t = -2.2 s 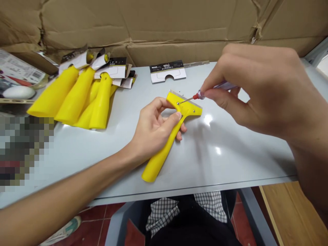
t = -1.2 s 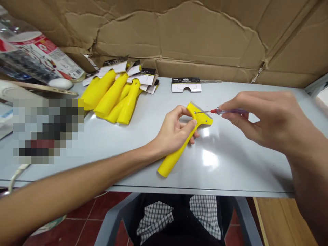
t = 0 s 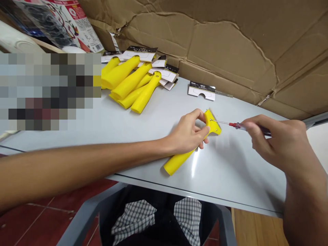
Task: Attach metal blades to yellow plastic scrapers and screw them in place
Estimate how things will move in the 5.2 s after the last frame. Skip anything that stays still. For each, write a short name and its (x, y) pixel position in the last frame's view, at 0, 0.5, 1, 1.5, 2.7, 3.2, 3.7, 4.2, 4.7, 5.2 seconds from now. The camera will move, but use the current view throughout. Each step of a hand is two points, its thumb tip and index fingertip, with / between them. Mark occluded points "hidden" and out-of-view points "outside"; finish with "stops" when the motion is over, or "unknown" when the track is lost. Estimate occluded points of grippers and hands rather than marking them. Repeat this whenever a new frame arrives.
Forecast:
screwdriver with clear purple handle: (243, 126) (244, 127) (244, 120) (245, 125) (244, 125) (244, 126) (242, 125) (241, 126) (240, 127) (238, 130)
right hand: (244, 126)/(241, 128) (248, 123)/(242, 129) (240, 123)/(247, 120) (262, 119)/(253, 123) (244, 128)/(252, 126) (243, 130)/(247, 129) (243, 129)/(247, 129) (241, 130)/(245, 130) (237, 129)/(239, 127) (237, 133)/(234, 130)

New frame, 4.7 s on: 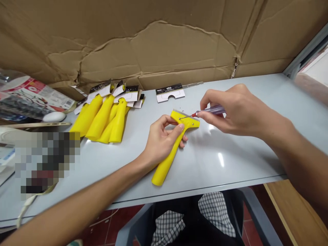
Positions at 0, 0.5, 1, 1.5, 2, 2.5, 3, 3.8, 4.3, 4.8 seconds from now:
right hand: (201, 116)/(202, 114) (202, 120)/(199, 118) (201, 117)/(202, 118) (201, 118)/(200, 118) (205, 123)/(200, 118) (201, 110)/(210, 119) (203, 113)/(197, 106) (202, 116)/(204, 111) (204, 107)/(210, 113) (203, 114)/(206, 112)

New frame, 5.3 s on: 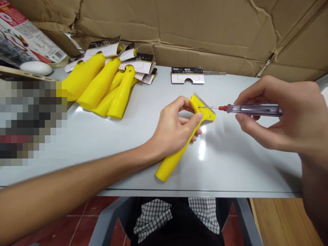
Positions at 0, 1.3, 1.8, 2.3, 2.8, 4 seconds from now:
yellow plastic scraper: (186, 142) (186, 140) (180, 131) (183, 132) (185, 140) (184, 140)
screwdriver with clear purple handle: (235, 109) (239, 104) (230, 97) (234, 99) (242, 101) (236, 104)
left hand: (205, 114)/(197, 113) (204, 112)/(196, 111) (201, 102)/(192, 102) (205, 105)/(195, 105) (207, 115)/(200, 114) (202, 115)/(199, 114)
right hand: (236, 117)/(238, 111) (258, 88)/(256, 117) (231, 101)/(237, 104) (241, 92)/(237, 100) (244, 99)/(242, 101) (239, 108)/(239, 106)

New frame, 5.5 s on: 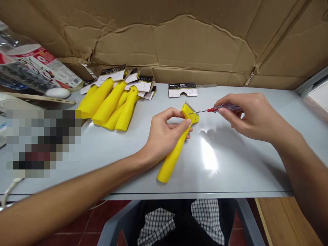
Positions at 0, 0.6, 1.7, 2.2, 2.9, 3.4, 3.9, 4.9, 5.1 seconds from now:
screwdriver with clear purple handle: (218, 109) (215, 120) (217, 112) (215, 113) (222, 117) (221, 120) (220, 114) (221, 119) (220, 122)
left hand: (194, 120)/(186, 120) (194, 125)/(198, 123) (198, 121)/(195, 120) (199, 123)/(196, 123) (201, 126)/(196, 125) stops
right hand: (220, 112)/(213, 112) (216, 125)/(211, 123) (217, 115)/(207, 116) (218, 112)/(208, 114) (222, 116)/(213, 120) (220, 121)/(214, 127) (226, 114)/(225, 112) (219, 125)/(217, 123) (217, 127)/(210, 128)

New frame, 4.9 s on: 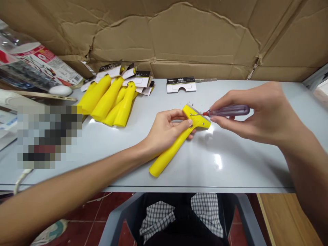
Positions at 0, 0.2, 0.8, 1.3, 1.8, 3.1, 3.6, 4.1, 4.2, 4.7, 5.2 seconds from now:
right hand: (215, 119)/(213, 116) (213, 121)/(206, 122) (215, 118)/(207, 120) (207, 120)/(216, 117) (221, 111)/(220, 109) (222, 116)/(216, 107) (220, 113)/(215, 109) (219, 111)/(219, 111) (218, 111)/(220, 111) (219, 113)/(217, 109) (218, 111)/(216, 107)

